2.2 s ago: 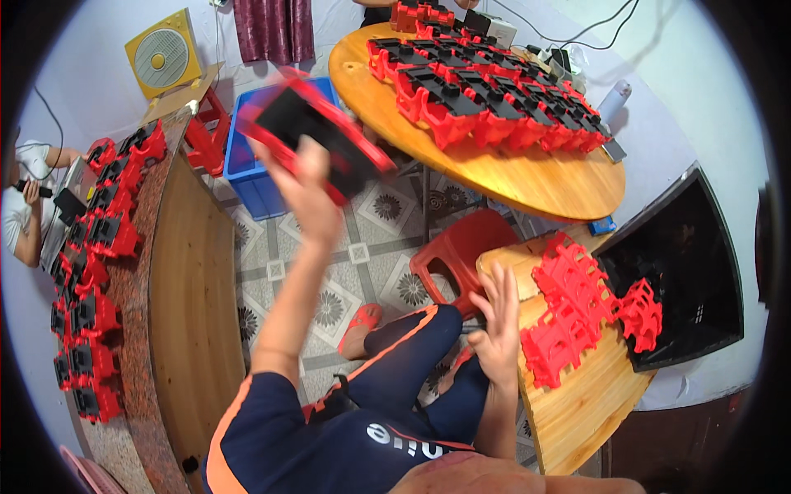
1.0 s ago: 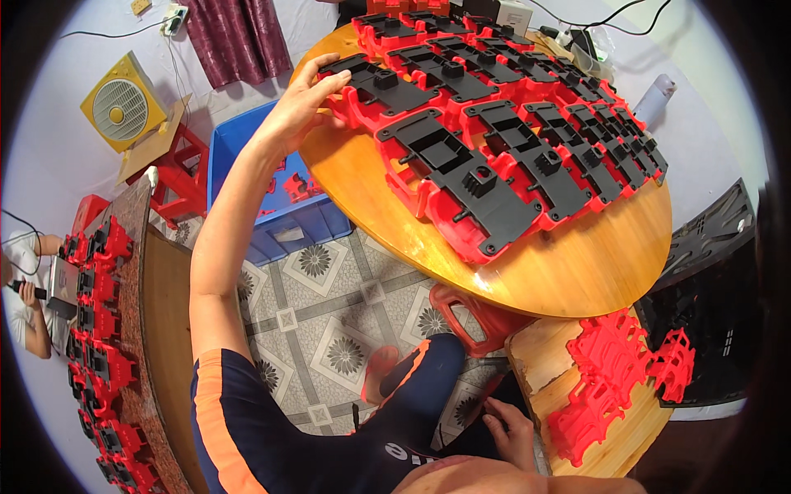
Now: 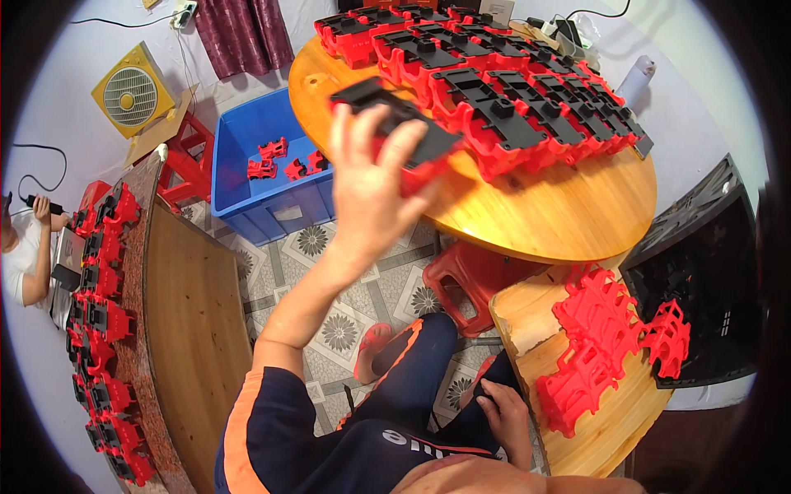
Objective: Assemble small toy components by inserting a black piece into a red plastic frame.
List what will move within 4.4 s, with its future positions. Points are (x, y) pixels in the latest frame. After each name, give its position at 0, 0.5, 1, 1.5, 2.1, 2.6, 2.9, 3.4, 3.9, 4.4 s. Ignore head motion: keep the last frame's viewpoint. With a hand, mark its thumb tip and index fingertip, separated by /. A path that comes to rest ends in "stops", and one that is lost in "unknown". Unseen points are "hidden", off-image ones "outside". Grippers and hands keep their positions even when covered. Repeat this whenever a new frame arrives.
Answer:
red and black assembled toy: (398, 130) (355, 56) (346, 57) stops
red plastic frame: (569, 395) (569, 395) (597, 402) (594, 412) (583, 415) (519, 467) (546, 432) (532, 481) (518, 420) (464, 396)
black plastic base piece: hidden hidden hidden hidden hidden hidden hidden hidden (628, 409) (501, 407)
stack of red plastic frames: (666, 338) (666, 338) (666, 338) (666, 338) (673, 338) (636, 424) (620, 409) stops
left hand: (423, 177)/(415, 121) (379, 87)/(346, 40) (559, 413)/(590, 388) (573, 437)/(598, 411) (569, 429)/(585, 385) (506, 462)/(551, 435) (537, 431)/(571, 414) (536, 468)/(554, 446) (522, 425)/(520, 357) (477, 417)/(444, 329)
right hand: (479, 400)/(485, 383) (495, 437)/(506, 423) (570, 416)/(603, 422) (589, 423)/(606, 409) (672, 361)/(690, 350) (630, 437)/(628, 431) (613, 424)/(604, 426) (665, 309)/(669, 302) (627, 423)/(634, 420) (485, 422)/(507, 425)

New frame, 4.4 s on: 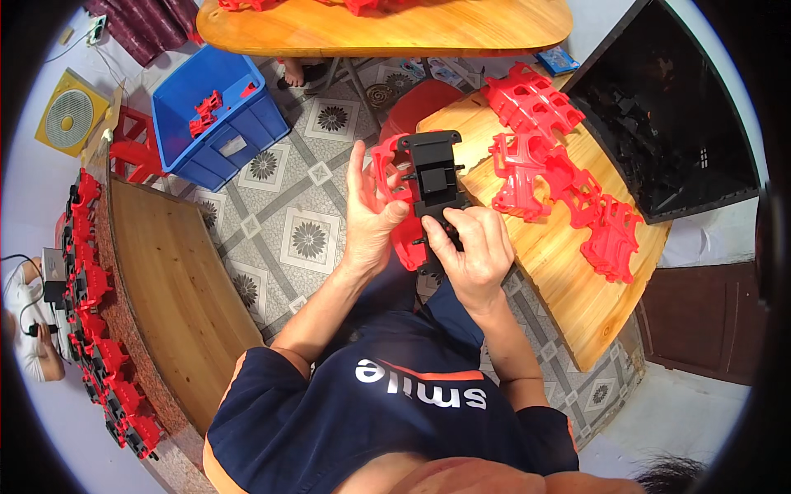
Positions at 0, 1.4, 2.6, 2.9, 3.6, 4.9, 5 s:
red plastic frame: (400, 204) (254, 27) (292, 12) (263, 3) (211, 9) hidden hidden
black plastic base piece: (436, 195) (239, 16) outside outside outside hidden hidden
left hand: (406, 203)/(360, 144) (237, 4)/(230, 1) (301, 18)/outside (272, 13)/outside (214, 8)/outside outside (239, 14)/(226, 6)
right hand: (428, 220)/(452, 214) (425, 179)/(441, 133) (441, 196)/(441, 176) (447, 198)/(447, 179) (445, 205)/(444, 191) (436, 233)/(439, 215) (435, 234)/(438, 216)

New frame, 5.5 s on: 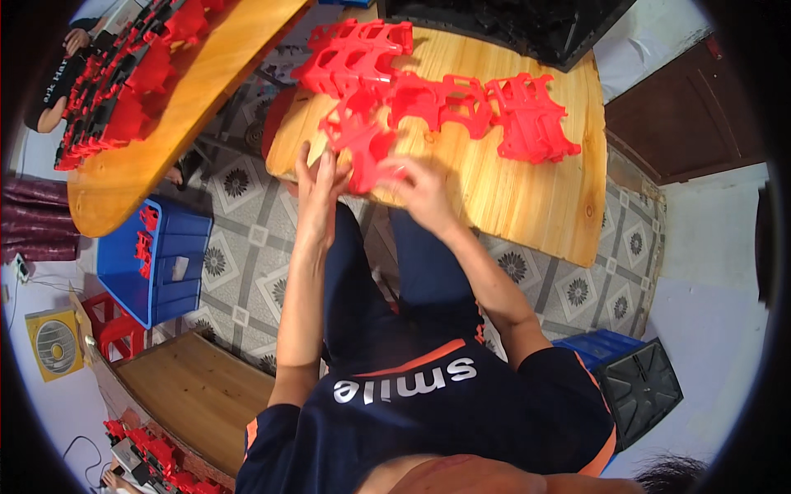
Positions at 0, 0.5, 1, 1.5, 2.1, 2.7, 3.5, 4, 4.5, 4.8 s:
red plastic frame: (361, 140) (332, 237) (317, 241) (342, 242) (337, 248) (329, 240) (318, 252) (337, 260) (282, 240) (259, 231)
black plastic base piece: hidden (484, 8) (438, 147) (440, 180) (421, 156) (365, 193) (328, 250) (342, 266) (276, 251) (250, 246)
left hand: (328, 158)/(312, 146) (285, 251)/(308, 209) (279, 253)/(296, 220) (306, 254)/(304, 215) (307, 262)/(301, 224) (302, 262)/(274, 222) (309, 270)/(269, 220) (300, 258)/(285, 211) (236, 233)/(229, 206) (227, 248)/(196, 224)
right hand: (376, 188)/(379, 166) outside (491, 134)/(478, 116) (435, 198)/(433, 162) (486, 169)/(482, 155) (396, 210)/(395, 190) (344, 267)/(351, 256) (309, 223)/(304, 206) (272, 253)/(267, 191) (280, 260)/(260, 196)

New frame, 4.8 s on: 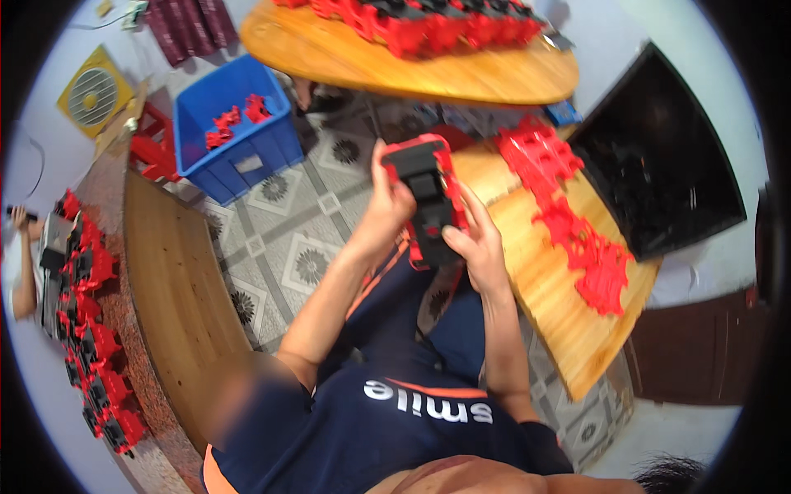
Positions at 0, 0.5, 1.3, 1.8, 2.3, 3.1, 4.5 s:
red plastic frame: (423, 200) (269, 26) (317, 10) (317, 10) (317, 10) (317, 10) hidden
black plastic base piece: (428, 203) (266, 14) hidden hidden hidden hidden hidden
red plastic frame: (566, 231) (566, 231) (566, 231) (553, 252) (486, 301) (450, 268) (454, 265)
black plastic base piece: hidden hidden hidden hidden hidden (529, 246) (476, 265)
left hand: (424, 187)/(387, 148) (300, 19)/(262, 22) (452, 136)/(444, 104) (539, 238)/(543, 179) (486, 312)/(499, 251) (438, 248)/(437, 226) (446, 234)/(454, 216)
right hand: (443, 231)/(457, 182) (489, 230)/(487, 202) (577, 304)/(590, 302) (578, 247)/(590, 236) (618, 206)/(632, 210) (539, 233)/(568, 224) (468, 301)/(478, 278)

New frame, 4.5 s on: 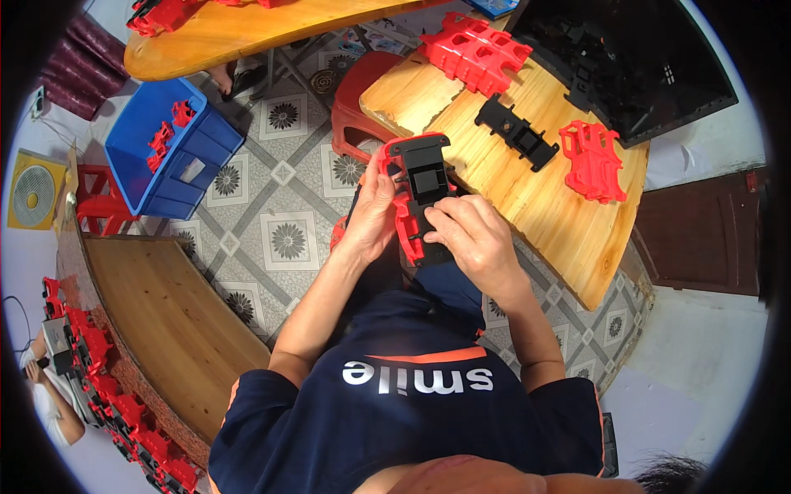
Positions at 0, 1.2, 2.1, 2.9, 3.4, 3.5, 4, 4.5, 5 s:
red plastic frame: (408, 200) (327, 138) (206, 18) (199, 22) (196, 11) (196, 11) (196, 11) (196, 11) hidden
black plastic base piece: (428, 195) (322, 140) (191, 7) hidden hidden hidden hidden hidden hidden
black plastic base piece: (517, 132) (517, 132) (517, 132) (517, 132) (514, 126) (512, 125) (518, 134) (518, 122) (423, 164)
red plastic frame: hidden hidden hidden hidden (494, 39) (494, 39) (557, 59) (432, 114) (396, 165)
left hand: (382, 171)/(393, 146) (369, 184)/(262, 118) outside/(183, 2) outside (407, 61)/(369, 32) (437, 61)/(401, 38) (489, 54)/(473, 30) (393, 101)/(419, 95) (360, 131)/(407, 131)
right hand: (433, 238)/(433, 211) (368, 188)/(367, 117) (412, 189)/(410, 158) (232, 67)/(244, 6) (529, 148)/(551, 129) (528, 135)/(549, 116) (545, 80)/(549, 73) (508, 108)/(524, 112) (442, 199)/(443, 173)

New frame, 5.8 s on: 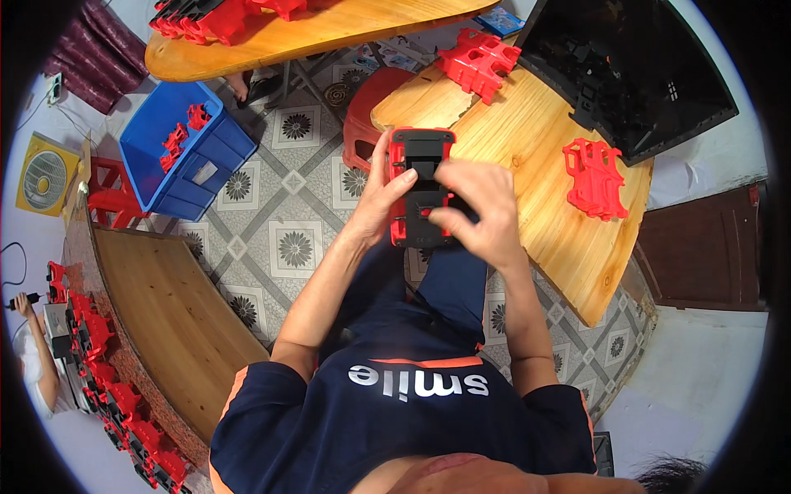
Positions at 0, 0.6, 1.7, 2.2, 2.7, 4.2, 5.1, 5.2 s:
black plastic base piece: (426, 188) (391, 140) (61, 252) (66, 266) hidden hidden hidden hidden
red plastic frame: (414, 188) (377, 140) (70, 253) (75, 271) hidden hidden hidden hidden
red plastic frame: (472, 73) (472, 73) (472, 73) (472, 73) (472, 73) (444, 172) (448, 199) (443, 198)
black plastic base piece: hidden hidden hidden hidden hidden (535, 128) (457, 200) (451, 198)
left hand: (407, 164)/(394, 133) (375, 136)/(336, 103) (60, 234)/(70, 277) (60, 250)/(72, 275) (427, 89)/(406, 72) (412, 157)/(433, 145) (444, 163)/(435, 140) (444, 159)/(440, 142)
right hand: (437, 204)/(446, 171) (413, 172)/(415, 128) (369, 191)/(359, 174) (402, 226)/(396, 207) (473, 139)/(486, 126) (550, 147)/(549, 133) (464, 159)/(469, 140) (461, 155)/(464, 141)

